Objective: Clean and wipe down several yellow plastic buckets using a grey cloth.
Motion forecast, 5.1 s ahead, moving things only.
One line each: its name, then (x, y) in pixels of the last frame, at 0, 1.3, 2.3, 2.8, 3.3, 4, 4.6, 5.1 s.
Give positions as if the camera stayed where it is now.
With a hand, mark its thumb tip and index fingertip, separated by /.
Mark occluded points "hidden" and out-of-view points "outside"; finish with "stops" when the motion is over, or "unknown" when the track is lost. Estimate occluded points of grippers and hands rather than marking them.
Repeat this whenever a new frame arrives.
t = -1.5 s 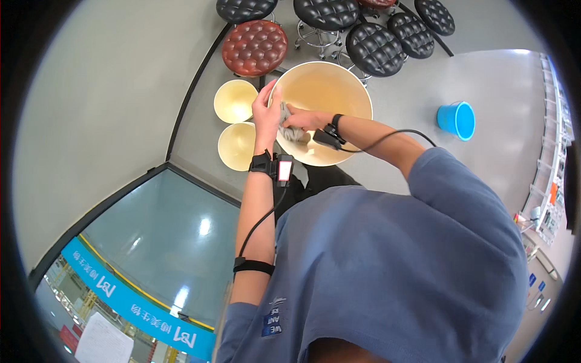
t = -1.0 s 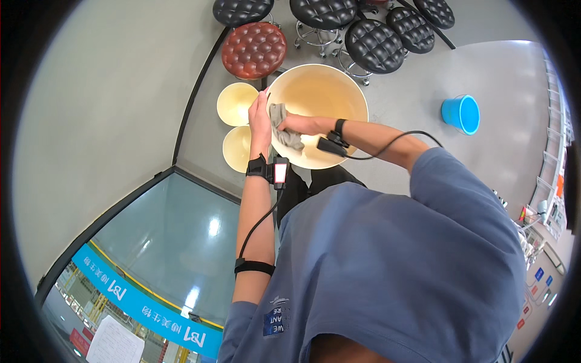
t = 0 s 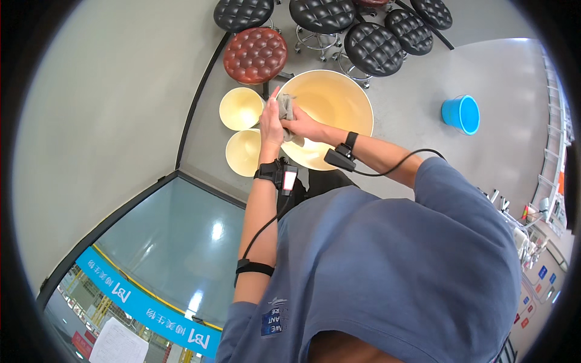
pale yellow plastic bucket: (323, 120) (322, 114) (322, 105) (324, 105) (311, 100) (311, 108) (316, 110) (311, 113)
grey cloth: (288, 115) (296, 84) (309, 92) (325, 132) (309, 119) (308, 106) (312, 137) (311, 140)
left hand: (271, 98)/(281, 90) (282, 107)/(280, 89) (285, 98)/(280, 80) (282, 97)/(267, 96) (269, 112)/(259, 105) (271, 124)/(264, 112) (274, 124)/(268, 113) (270, 127)/(263, 117)
right hand: (279, 123)/(277, 101) (291, 83)/(298, 70) (308, 91)/(304, 76) (332, 140)/(321, 125) (324, 133)/(316, 117) (312, 118)/(312, 108) (314, 142)/(315, 141) (318, 147)/(321, 146)

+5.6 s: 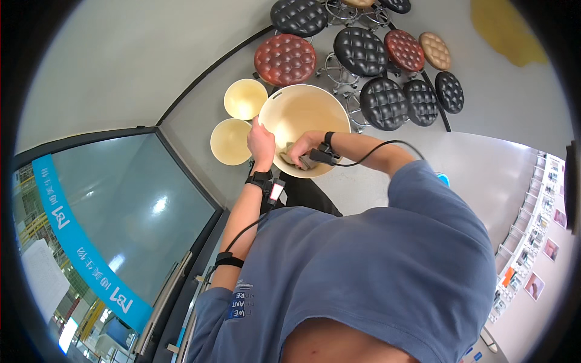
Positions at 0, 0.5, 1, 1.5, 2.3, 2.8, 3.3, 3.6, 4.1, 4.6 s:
pale yellow plastic bucket: (304, 131) (318, 131) (314, 130) (314, 135) (315, 138) (316, 136) (330, 136) (322, 138) stops
grey cloth: (295, 157) (308, 156) (309, 160) (306, 156) (311, 164) (315, 162) (319, 153) (321, 126) (320, 157) (337, 137)
left hand: (264, 126)/(261, 115) (276, 120)/(274, 109) (273, 119)/(270, 109) (269, 127)/(268, 118) (275, 122)/(274, 113) (272, 118)/(272, 109) (291, 118)/(293, 104) (284, 122)/(287, 112) (286, 115)/(287, 107) (284, 116)/(287, 106)
right hand: (300, 166)/(302, 164) (291, 152)/(294, 159) (304, 166)/(302, 169) (313, 158)/(318, 158) (307, 168)/(317, 171) (314, 167)/(319, 170) (324, 165)/(329, 160) (337, 137)/(330, 127) (319, 163)/(314, 163) (343, 158)/(345, 151)

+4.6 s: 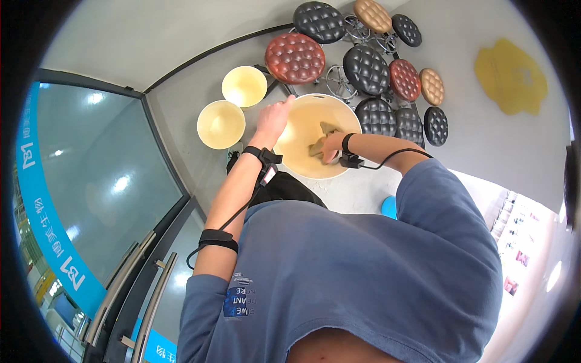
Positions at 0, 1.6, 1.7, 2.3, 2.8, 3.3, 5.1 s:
pale yellow plastic bucket: (317, 136) (312, 136) (312, 136) (308, 137) (291, 131) (286, 127) (292, 141)
grey cloth: (324, 142) (321, 105) (321, 105) (343, 119) (334, 133) (345, 114) (306, 119)
left hand: (283, 109)/(288, 100) (280, 108)/(285, 98) (279, 108)/(284, 97) (276, 110)/(279, 98) (265, 105)/(263, 96) (262, 103)/(261, 95) (266, 130)/(269, 137)
right hand: (328, 162)/(329, 156) (338, 130)/(329, 123) (338, 131)/(329, 124) (348, 137)/(357, 122) (332, 135)/(328, 131) (329, 135)/(342, 122) (294, 135)/(305, 119)

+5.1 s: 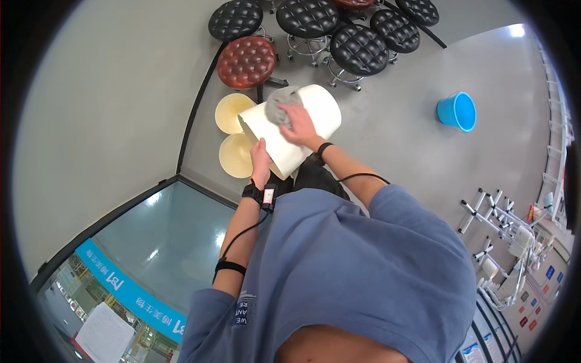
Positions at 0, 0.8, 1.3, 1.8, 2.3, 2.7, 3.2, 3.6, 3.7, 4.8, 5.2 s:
grey cloth: (281, 105) (261, 123) (315, 92) (261, 118) (319, 95) (258, 115) (296, 101) (295, 97) (281, 106) (261, 116) (318, 94)
left hand: (263, 139)/(272, 141) (269, 144)/(275, 146) (276, 146)/(274, 139) (270, 149)/(267, 133) (277, 150)/(274, 132) (276, 153)/(275, 142) (251, 122)/(252, 119) (257, 121)/(253, 115) (257, 123)/(252, 116) (272, 153)/(267, 138) (281, 151)/(278, 133)
right hand: (284, 125)/(281, 107) (271, 139)/(267, 118) (313, 101)/(322, 85) (261, 133)/(263, 111) (313, 96)/(321, 89) (260, 130)/(263, 109) (295, 115)/(300, 99) (288, 107)/(297, 98) (276, 115)/(283, 105) (263, 127)/(266, 110) (311, 92)/(321, 88)

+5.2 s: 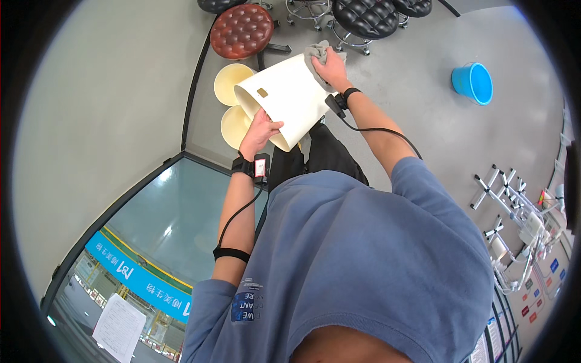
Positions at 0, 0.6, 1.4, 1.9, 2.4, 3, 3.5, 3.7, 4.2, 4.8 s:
pale yellow plastic bucket: (284, 100) (297, 92) (293, 96) (286, 98) (285, 97) (286, 99) (291, 98) (287, 101) stops
grey cloth: (320, 59) (255, 95) (265, 84) (301, 68) (267, 68) (335, 71) (257, 76) (303, 67) (295, 66) (291, 72)
left hand: (282, 122)/(278, 103) (232, 103)/(250, 91) (243, 89)/(262, 79) (289, 91)/(284, 91) (288, 98)/(281, 95) (292, 104)/(288, 104) (293, 107)/(289, 102) (297, 107)/(293, 109) (236, 82)/(263, 73) (274, 92)/(272, 86)
right hand: (312, 58)/(323, 53) (256, 113)/(256, 92) (266, 93)/(270, 78) (296, 64)/(308, 58) (264, 71)/(275, 61) (330, 66)/(342, 63) (259, 87)/(264, 71) (297, 65)/(308, 55) (293, 80)/(298, 65) (285, 78)/(294, 71)

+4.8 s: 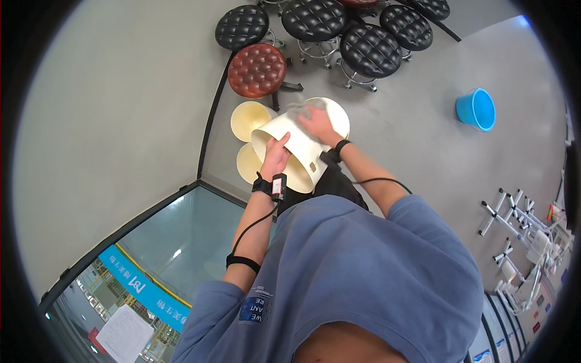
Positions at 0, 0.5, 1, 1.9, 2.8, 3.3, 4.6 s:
pale yellow plastic bucket: (300, 142) (304, 133) (298, 138) (308, 141) (307, 134) (299, 132) (327, 126)
grey cloth: (304, 113) (284, 111) (333, 103) (291, 107) (265, 122) (343, 112) (361, 147)
left hand: (288, 133)/(287, 126) (295, 149)/(293, 138) (294, 158)/(293, 146) (302, 178)/(299, 164) (305, 154)/(299, 141) (308, 161)/(316, 148) (278, 191)/(282, 187)
right hand: (299, 118)/(307, 112) (284, 123)/(288, 107) (325, 103)/(333, 101) (287, 108)/(295, 98) (262, 126)/(265, 112) (340, 109)/(351, 104) (351, 138)/(364, 134)

